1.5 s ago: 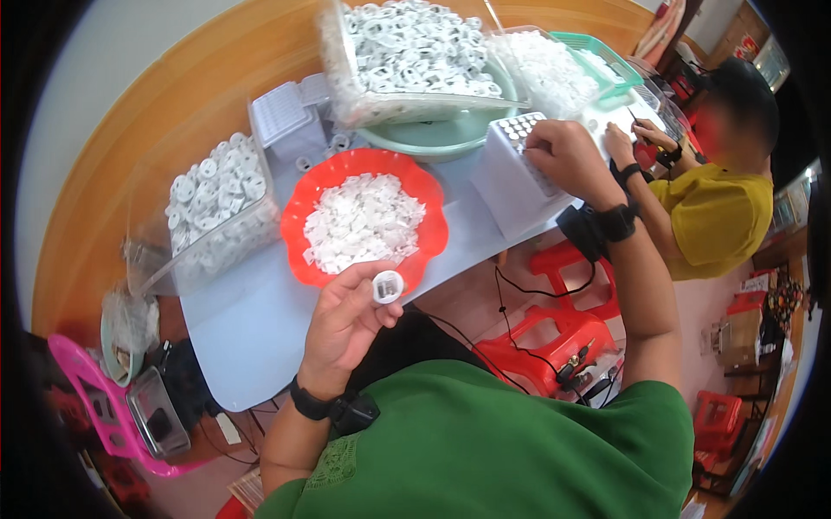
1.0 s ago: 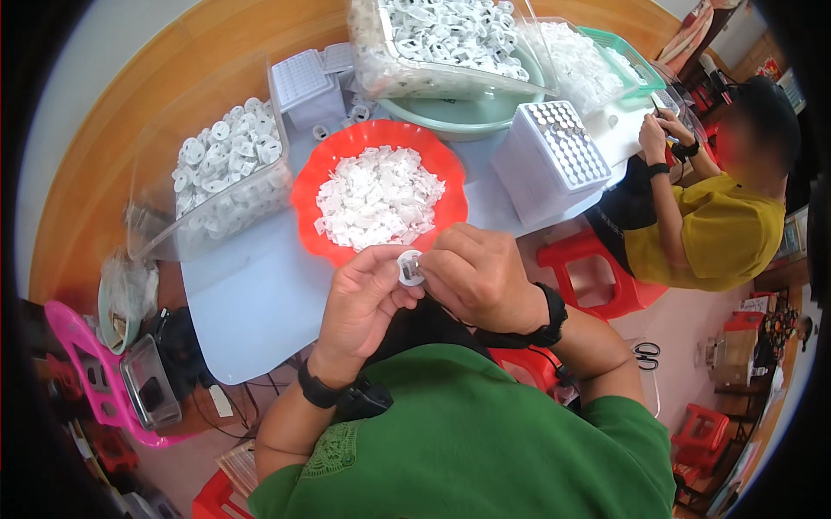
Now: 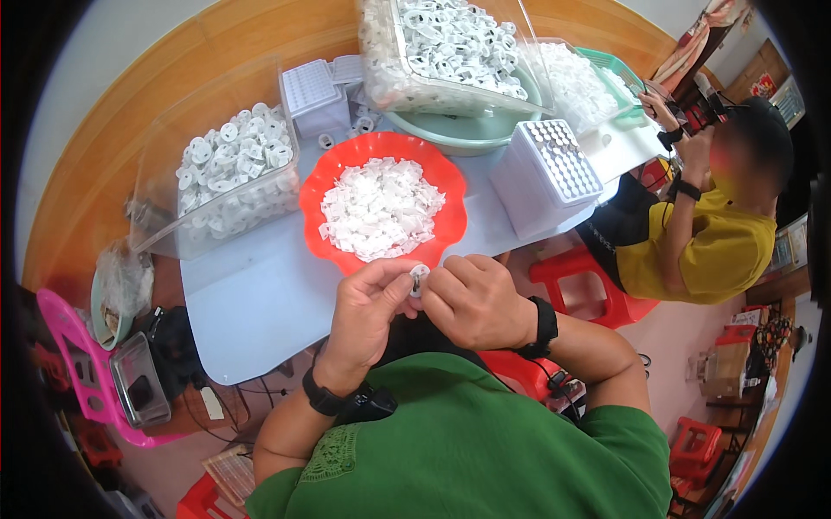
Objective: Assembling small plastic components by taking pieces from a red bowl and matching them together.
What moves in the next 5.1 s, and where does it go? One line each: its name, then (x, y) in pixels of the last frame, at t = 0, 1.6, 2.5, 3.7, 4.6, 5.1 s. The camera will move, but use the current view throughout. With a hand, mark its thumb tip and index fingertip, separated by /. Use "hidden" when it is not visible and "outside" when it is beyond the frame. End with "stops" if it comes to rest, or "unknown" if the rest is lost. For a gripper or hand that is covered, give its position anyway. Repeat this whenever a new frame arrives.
left hand: (407, 278)/(421, 267) (399, 276)/(410, 261) (392, 277)/(404, 261) (403, 285)/(417, 275) (411, 283)/(424, 275) (409, 285)/(424, 280)
right hand: (439, 304)/(442, 295) (595, 157)/(591, 157) (585, 160)/(586, 158) (436, 292)/(436, 288) (435, 288)/(442, 285) (427, 290)/(437, 281)

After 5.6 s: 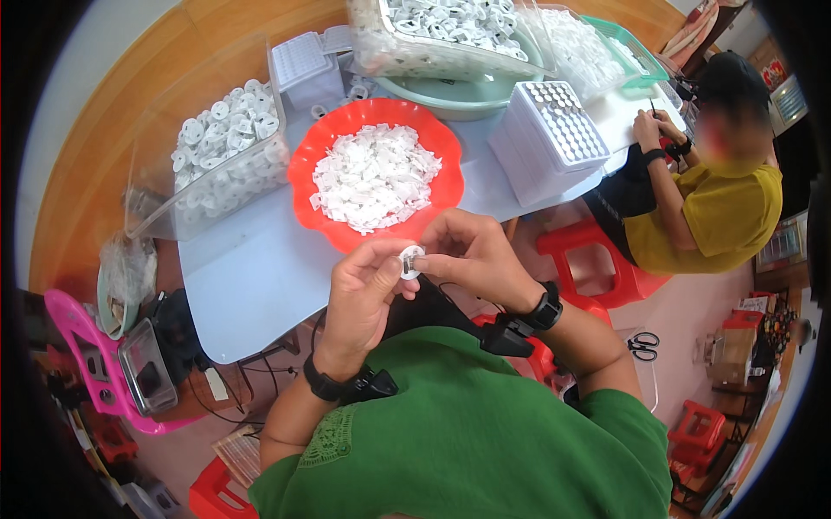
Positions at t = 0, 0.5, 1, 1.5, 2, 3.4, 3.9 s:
round white plastic housing: (410, 262) (403, 259) (411, 256) (423, 259) (427, 262) (350, 259) (314, 265)
left hand: (397, 258)/(411, 245) (384, 254)/(403, 238) (394, 253)/(410, 241) (423, 265)/(428, 245) (427, 270)/(433, 249) (336, 266)/(347, 243) (296, 268)/(310, 243)
right hand: (420, 261)/(425, 254) (414, 260)/(423, 256) (423, 256)/(432, 247) (432, 275)/(431, 265) (434, 275)/(436, 270) (400, 231)/(400, 222) (397, 214)/(388, 206)

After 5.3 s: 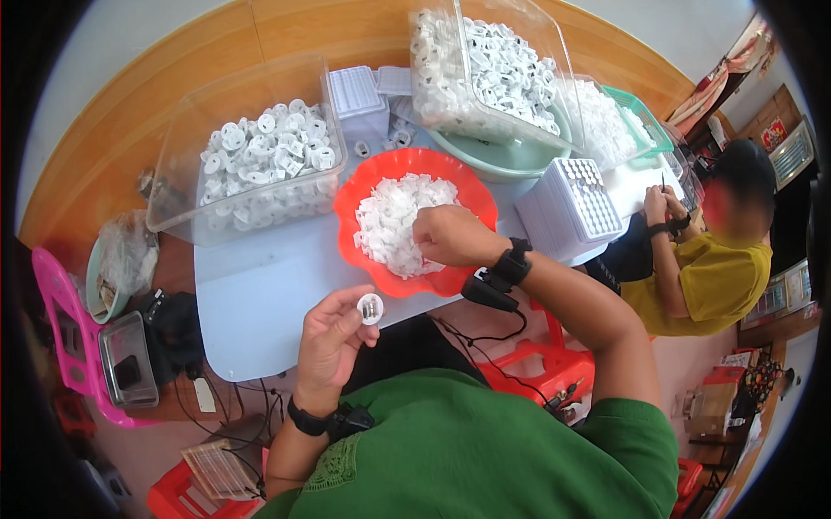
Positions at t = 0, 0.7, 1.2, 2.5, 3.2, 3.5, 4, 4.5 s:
round white plastic housing: hidden (391, 304) (402, 301) (423, 286) (433, 282) (428, 284) (423, 290) (428, 292)
small white plastic cover: hidden (438, 266) (450, 271) (440, 261) (452, 261) (461, 252) (433, 284) (431, 291)
right hand: (429, 250)/(424, 245) (445, 270)/(443, 263) (458, 271)/(444, 258) (439, 272)/(439, 267) (451, 266)/(446, 256) (465, 258)/(461, 248) (438, 293)/(437, 281) (440, 291)/(439, 282)

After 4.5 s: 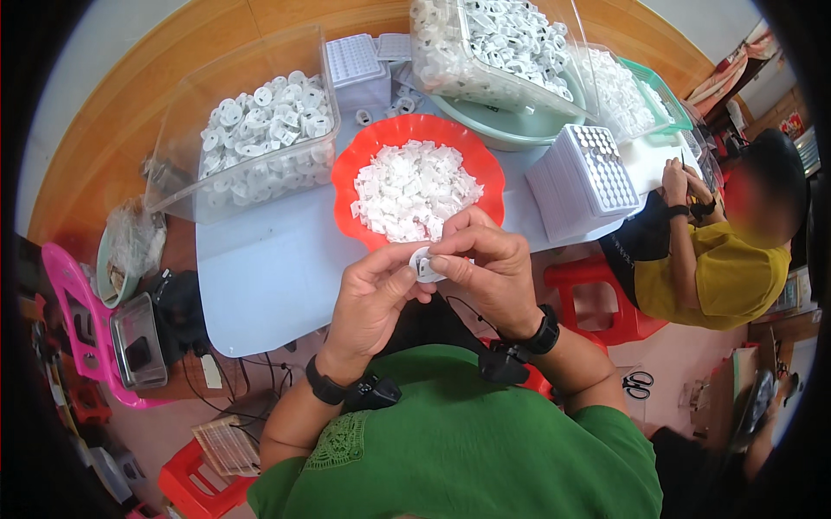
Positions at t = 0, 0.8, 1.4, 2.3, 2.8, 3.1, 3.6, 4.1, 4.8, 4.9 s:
round white plastic housing: hidden hidden hidden hidden hidden (509, 7) (413, 291) (378, 266) (427, 254) (433, 254)
left hand: (412, 269)/(427, 245) (424, 269)/(433, 251) (418, 268)/(426, 257) (312, 201)/(340, 184) (330, 244)/(352, 233) (348, 244)/(370, 235) (393, 278)/(413, 265) (358, 257)/(381, 249) (412, 255)/(429, 235) (418, 256)/(434, 235)
right hand: (437, 264)/(436, 254) (438, 270)/(444, 258) (435, 272)/(440, 265) (511, 39)/(507, 35) (477, 22)/(475, 15) (520, 14)/(523, 23) (431, 277)/(425, 267) (597, 222)/(596, 213) (583, 150)/(588, 153) (587, 151)/(588, 155)

